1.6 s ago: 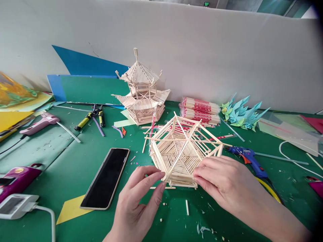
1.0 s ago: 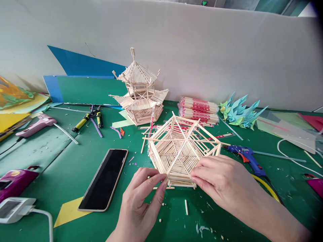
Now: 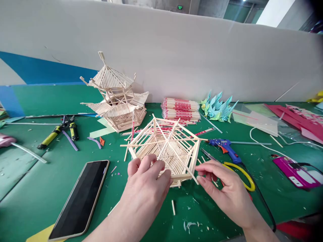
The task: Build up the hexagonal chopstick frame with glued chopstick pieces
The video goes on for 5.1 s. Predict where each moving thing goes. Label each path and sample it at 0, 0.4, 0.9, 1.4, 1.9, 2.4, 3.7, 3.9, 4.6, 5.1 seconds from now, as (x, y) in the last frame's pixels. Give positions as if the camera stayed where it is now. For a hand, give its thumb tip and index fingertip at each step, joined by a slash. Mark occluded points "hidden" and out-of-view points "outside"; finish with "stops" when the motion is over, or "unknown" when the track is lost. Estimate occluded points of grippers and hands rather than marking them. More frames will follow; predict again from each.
short chopstick piece: (180, 177) (179, 176) (181, 176) (185, 176) (185, 176) (158, 180) (153, 180) (153, 180) (164, 176) (165, 175)
left hand: (168, 175)/(170, 182) (167, 175)/(170, 182) (174, 176)/(172, 183) (178, 173)/(175, 183) (179, 174)/(175, 185) (132, 190)/(141, 183) (140, 191)/(144, 184) (140, 191)/(145, 184) (151, 176)/(157, 179) (150, 175)/(157, 182)
right hand: (200, 179)/(195, 173) (195, 181)/(192, 175) (195, 182)/(192, 175) (195, 181)/(197, 180) (197, 181)/(198, 176) (175, 177)/(164, 162) (161, 176)/(147, 161) (161, 176)/(148, 162) (180, 175)/(167, 157) (179, 173)/(166, 157)

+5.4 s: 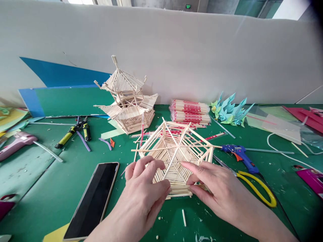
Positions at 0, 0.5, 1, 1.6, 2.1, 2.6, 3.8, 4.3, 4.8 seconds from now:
left hand: (162, 185)/(170, 193) (163, 185)/(170, 194) (161, 187)/(169, 194) (162, 186)/(169, 193) (165, 185)/(168, 196) (162, 185)/(168, 194) (131, 212)/(135, 199) (132, 226)/(138, 216) (126, 204)/(131, 193)
right hand: (194, 184)/(179, 164) (194, 185)/(180, 167) (193, 184)/(179, 165) (194, 184)/(179, 168) (195, 185)/(179, 166) (194, 184)/(179, 169) (237, 185)/(236, 177) (289, 221)/(272, 219) (250, 200)/(253, 191)

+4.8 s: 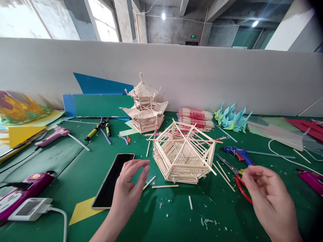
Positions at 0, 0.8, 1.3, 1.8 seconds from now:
left hand: (149, 170)/(152, 165) (156, 154)/(156, 153) (166, 164)/(168, 164) (175, 168)/(179, 167)
right hand: (244, 175)/(248, 172) (222, 158)/(221, 154) (215, 158)/(213, 153) (216, 155)/(214, 148)

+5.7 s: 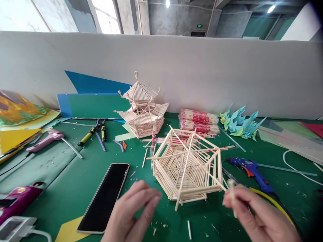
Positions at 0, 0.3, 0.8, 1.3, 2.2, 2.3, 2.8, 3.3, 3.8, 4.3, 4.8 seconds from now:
short chopstick piece: (233, 200) (246, 200) (231, 199) (232, 190) (246, 189) (247, 189) (247, 191) (295, 183) (276, 187) (233, 189) (227, 166)
red and clear chopstick wrapper: (153, 140) (153, 140) (153, 140) (153, 140) (156, 146) (156, 146) (153, 143) (148, 156) stops
left hand: (159, 202)/(165, 204) (133, 162)/(141, 157) (141, 156)/(157, 159) (141, 171)/(160, 169) (158, 160)/(156, 156) (157, 158)/(155, 154) (149, 147)/(148, 142) (129, 156)/(132, 158) (139, 193)/(143, 192) (144, 172)/(160, 171) (151, 190)/(165, 187)
right hand: (232, 199)/(227, 200) (246, 193)/(235, 192) (231, 192)/(223, 190) (230, 185)/(227, 187) (246, 183)/(238, 185) (246, 183)/(238, 185) (247, 186)/(239, 187) (290, 181)/(288, 184) (276, 189)/(268, 183) (234, 183)/(227, 180) (224, 165)/(224, 167)

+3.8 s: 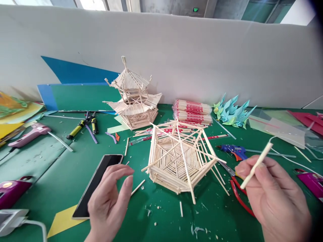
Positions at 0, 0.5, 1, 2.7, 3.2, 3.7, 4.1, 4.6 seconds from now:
short chopstick piece: (256, 165) (220, 172) (216, 151) (196, 165) (189, 172) (177, 180) (174, 179) (171, 179)
left hand: (128, 179)/(132, 179) (134, 161)/(152, 159) (141, 176)/(156, 174) unknown
right hand: (256, 167)/(250, 163) (221, 166)/(215, 164) (213, 151)/(213, 153) (198, 171)/(190, 166) (181, 175)/(180, 184) (179, 174)/(187, 190) (179, 177)/(188, 194) (179, 177)/(180, 184)

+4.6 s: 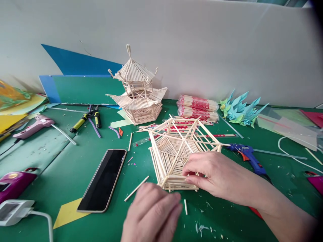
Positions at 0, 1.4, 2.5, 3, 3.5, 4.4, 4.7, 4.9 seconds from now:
short chopstick piece: (179, 177) (192, 178) (180, 178) (181, 179) (181, 180) (195, 180) stops
left hand: (175, 209)/(185, 199) (170, 181)/(176, 179) (166, 181)/(171, 177) (164, 183)/(172, 179) (165, 184)/(172, 179) (169, 180)/(177, 180) (170, 178)/(177, 179) (175, 177)/(177, 184)
right hand: (188, 176)/(189, 184) (222, 180)/(214, 174) (197, 178)/(194, 189) (197, 178)/(195, 189) (197, 179)/(194, 187) (253, 172)/(253, 168) (261, 189)/(259, 184) (258, 187)/(255, 183)

